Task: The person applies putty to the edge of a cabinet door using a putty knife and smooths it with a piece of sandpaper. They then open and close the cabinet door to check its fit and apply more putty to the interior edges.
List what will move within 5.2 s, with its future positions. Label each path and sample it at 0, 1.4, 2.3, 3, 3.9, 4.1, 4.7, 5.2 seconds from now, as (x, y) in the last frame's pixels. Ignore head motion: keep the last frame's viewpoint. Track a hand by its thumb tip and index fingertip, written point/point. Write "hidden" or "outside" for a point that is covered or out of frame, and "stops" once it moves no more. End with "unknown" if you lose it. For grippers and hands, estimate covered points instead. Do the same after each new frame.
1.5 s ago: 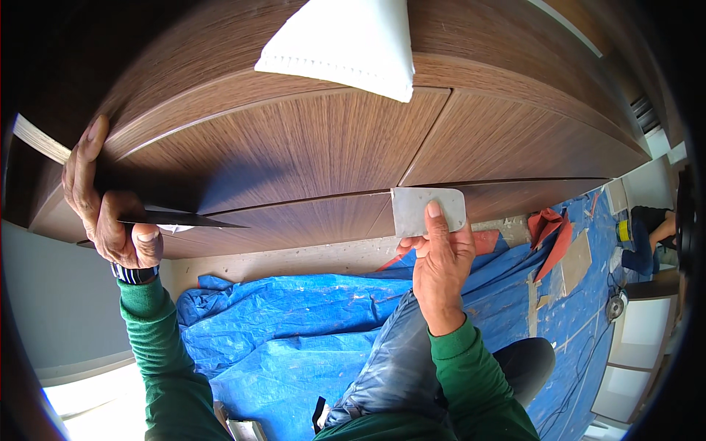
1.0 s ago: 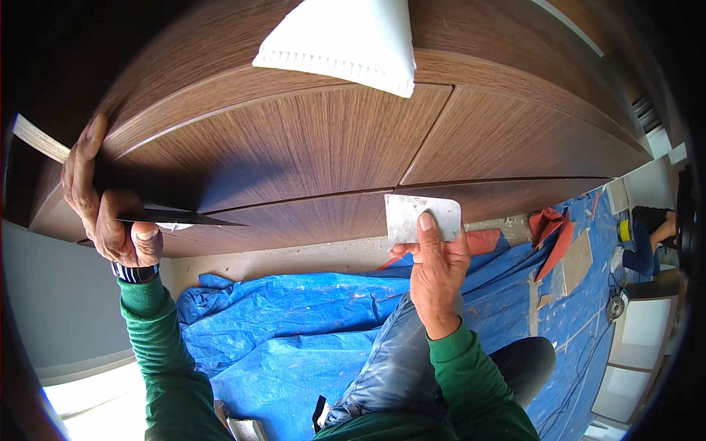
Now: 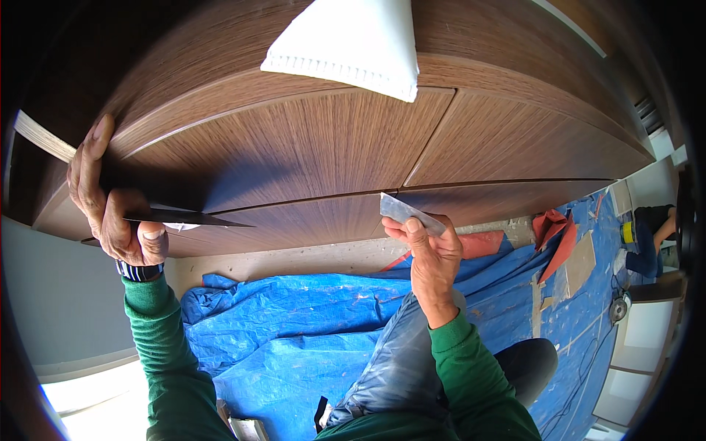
large metal putty scraper: (184, 217) (178, 219) (177, 219) (117, 159) (100, 180) (85, 192) (98, 137) (82, 147)
small metal putty scraper: (410, 215) (428, 266) (454, 267) (553, 243) (533, 258) (522, 257) (481, 245) (445, 255)
left hand: (163, 228)/(135, 203) (154, 228)/(127, 205) (133, 214)/(130, 202) (75, 102)/(111, 123) (54, 144)/(89, 142) (50, 156)/(88, 135) (53, 142)/(69, 124) (47, 142)/(65, 121)
right hand: (409, 222)/(408, 211) (429, 268)/(426, 260) (459, 276)/(457, 263) (559, 246)/(557, 241) (537, 267)/(535, 260) (527, 261)/(525, 255) (477, 247)/(475, 235) (444, 257)/(441, 247)

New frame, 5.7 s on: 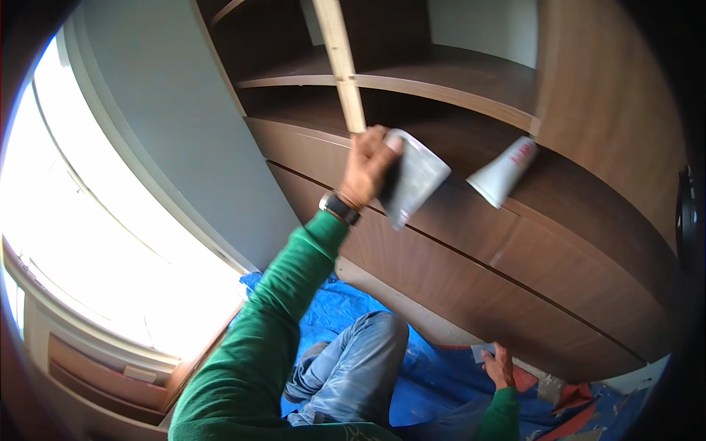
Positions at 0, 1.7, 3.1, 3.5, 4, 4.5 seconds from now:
large metal putty scraper: (413, 174) (303, 136) (299, 144) (300, 142) (299, 143) (295, 149)
small metal putty scraper: (483, 353) (480, 354) (431, 336) (421, 332) (408, 345) (411, 331)
left hand: (402, 146)/(399, 152) (297, 120)/(309, 130) (293, 130)/(293, 125) (287, 131)/(295, 125) (282, 130)/(295, 122) (285, 138)/(289, 137)
right hand: (485, 355)/(489, 346) (476, 351)/(485, 345) (430, 336)/(433, 339) (419, 332)/(423, 333) (407, 347)/(410, 350) (402, 337)/(410, 339)

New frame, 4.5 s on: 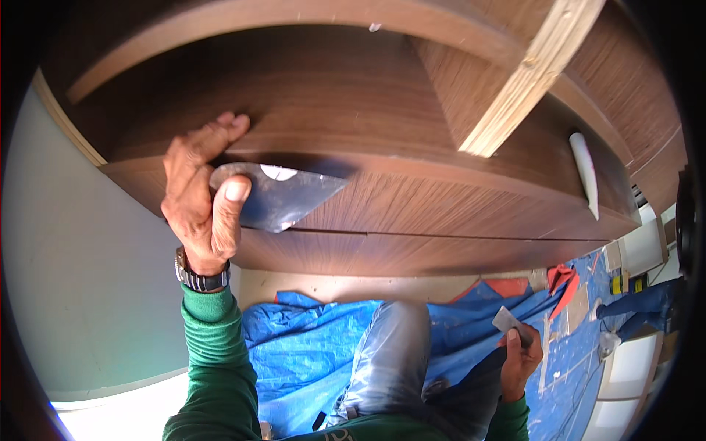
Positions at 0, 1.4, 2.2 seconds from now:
large metal putty scraper: (281, 194) (209, 174) (205, 162)
small metal putty scraper: (511, 324) (508, 316) (490, 308)
left hand: (253, 179)/(232, 165) (171, 141)/(188, 136) (173, 130)/(172, 120)
right hand: (513, 334)/(512, 329) (510, 321)/(507, 317) (494, 308)/(491, 307)

